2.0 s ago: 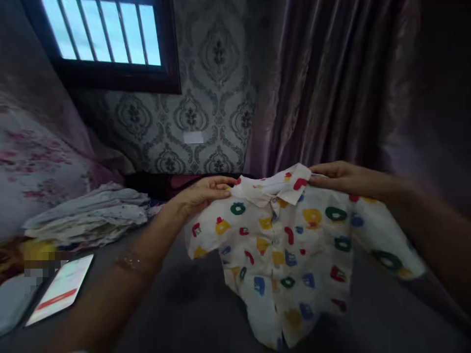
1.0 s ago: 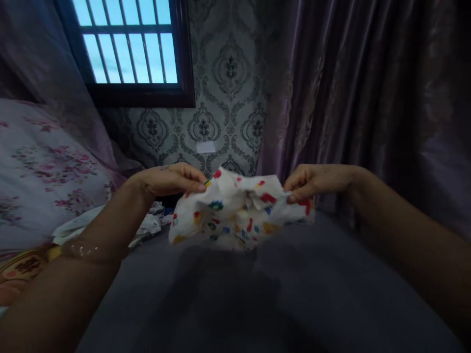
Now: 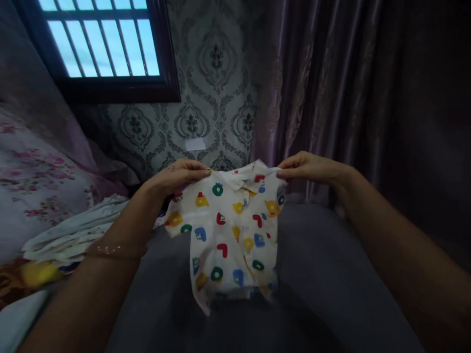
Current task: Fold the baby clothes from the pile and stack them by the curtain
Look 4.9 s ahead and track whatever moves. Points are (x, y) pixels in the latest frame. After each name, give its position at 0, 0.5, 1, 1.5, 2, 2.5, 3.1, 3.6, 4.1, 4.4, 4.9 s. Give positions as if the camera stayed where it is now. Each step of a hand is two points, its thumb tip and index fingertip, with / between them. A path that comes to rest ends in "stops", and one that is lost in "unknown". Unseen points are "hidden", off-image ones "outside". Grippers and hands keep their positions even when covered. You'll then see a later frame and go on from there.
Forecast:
white baby shirt with colorful print: (233, 231) (240, 207) (241, 197) (243, 231) (241, 338) (238, 325) (236, 304) (237, 290) stops
left hand: (209, 176)/(209, 176) (205, 166)/(206, 168) (198, 161)/(200, 163) (154, 176)/(161, 168) (133, 184)/(141, 175) (201, 247)/(203, 241) (206, 241)/(209, 237) (210, 236)/(212, 236) (222, 228)/(221, 233) stops
right hand: (277, 175)/(274, 178) (268, 168)/(269, 172) (278, 156)/(272, 160) (312, 171)/(304, 171) (334, 185)/(321, 190) (272, 238)/(272, 242) (265, 240)/(265, 242) (263, 236)/(261, 236) (252, 230)/(250, 233) (251, 233)/(249, 233) (249, 233)/(252, 233)

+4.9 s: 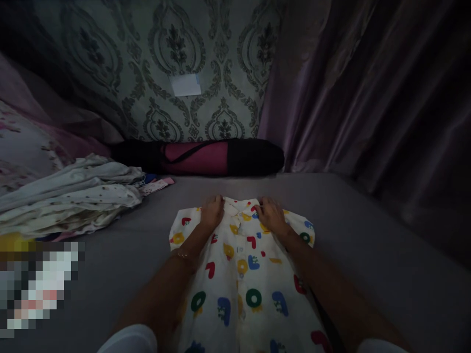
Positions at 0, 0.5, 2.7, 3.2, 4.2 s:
white baby shirt with colorful print: (240, 267) (243, 266) (238, 264) (239, 264) (238, 280)
left hand: (223, 202)/(222, 203) (238, 204)/(240, 202) unknown
right hand: (257, 206)/(260, 206) (284, 203)/(287, 214) (215, 214)/(211, 212) (203, 221)/(209, 208) (255, 227)/(250, 217)

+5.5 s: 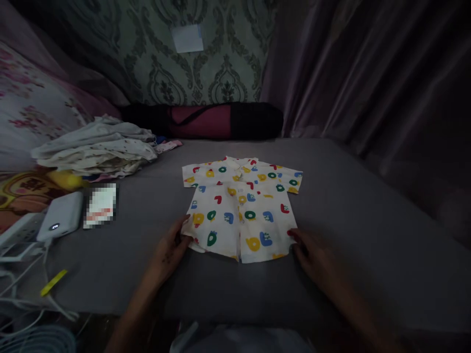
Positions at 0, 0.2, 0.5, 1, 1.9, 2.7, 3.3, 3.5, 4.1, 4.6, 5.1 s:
left hand: (191, 234)/(188, 217) (185, 233)/(183, 218) (179, 237)/(182, 226) (184, 241)/(191, 231) (242, 255)/(246, 256) (257, 247)/(252, 222) (257, 250)/(252, 223) (233, 235)/(231, 213) (199, 236)/(203, 214) (211, 202)/(211, 204) (285, 172)/(288, 173)
right hand: (297, 245)/(290, 232) (303, 248)/(294, 231) (304, 247)/(295, 231) (301, 251)/(292, 244) (259, 236)/(256, 238) (267, 208)/(264, 195) (277, 265)/(266, 237) (286, 278)/(271, 258) (277, 239)/(270, 217) (298, 258)/(288, 240) (302, 236)/(300, 240)

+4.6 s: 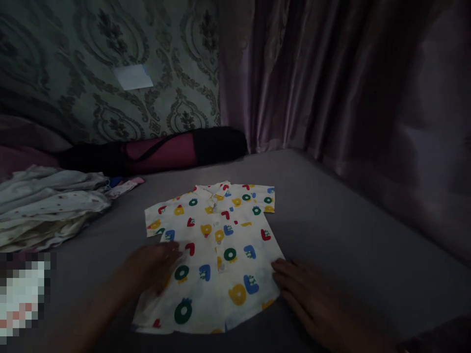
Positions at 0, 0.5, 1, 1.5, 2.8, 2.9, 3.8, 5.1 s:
left hand: (181, 250)/(183, 249) (256, 192)/(259, 192) (257, 186)/(260, 187) (286, 193)/(273, 192) (222, 188)/(217, 187) unknown
right hand: (286, 294)/(271, 274) (285, 263)/(285, 266) (288, 265)/(285, 260) (285, 264)/(290, 273) (278, 285)/(271, 275) (277, 285)/(270, 276) (277, 294)/(259, 288) (234, 216)/(230, 215)

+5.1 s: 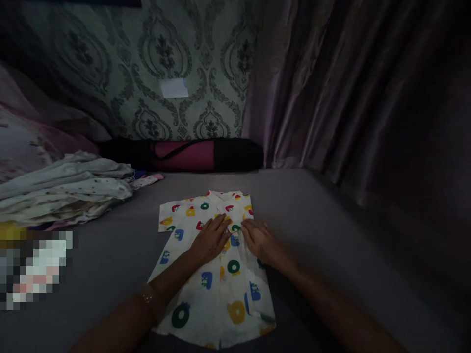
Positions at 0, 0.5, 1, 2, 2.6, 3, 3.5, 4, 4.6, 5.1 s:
white baby shirt with colorful print: (219, 257) (219, 257) (219, 257) (219, 257) (219, 257) (219, 257) (219, 257) (218, 258) (213, 248) (213, 249)
left hand: (229, 234)/(231, 221) (229, 235)/(230, 220) (225, 232)/(225, 218) (221, 233)/(225, 219) (222, 234)/(225, 220) (221, 236)/(220, 220) (156, 276)/(153, 275) (154, 276)/(150, 284) (147, 278)/(151, 271) (151, 276)/(153, 272)
right hand: (243, 228)/(239, 226) (235, 208)/(240, 198) (229, 214)/(230, 203) (235, 247)/(233, 228) (239, 309)/(231, 273) (237, 307)/(230, 274) (223, 224)/(224, 212) (219, 220)/(224, 207) (163, 213)/(165, 212) (161, 215)/(164, 214)

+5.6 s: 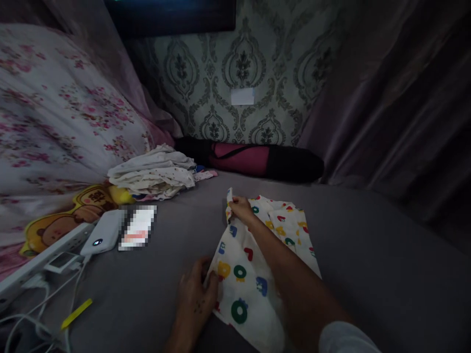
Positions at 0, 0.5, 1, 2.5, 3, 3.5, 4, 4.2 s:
white baby shirt with colorful print: (266, 261) (276, 270) (281, 272) (278, 268) stops
left hand: (213, 270)/(213, 262) (232, 282)/(232, 275) (249, 307)/(258, 298) (240, 311)/(255, 291) (256, 340)/(262, 325) (234, 314)/(242, 302) (230, 313)/(237, 301) (230, 311)/(236, 298)
right hand: (230, 203)/(228, 206) (263, 205)/(263, 202) (280, 219)/(286, 209) (251, 212)/(252, 203) (251, 210)/(252, 201) (250, 217)/(251, 207) (242, 239)/(240, 222) (240, 251)/(239, 233)

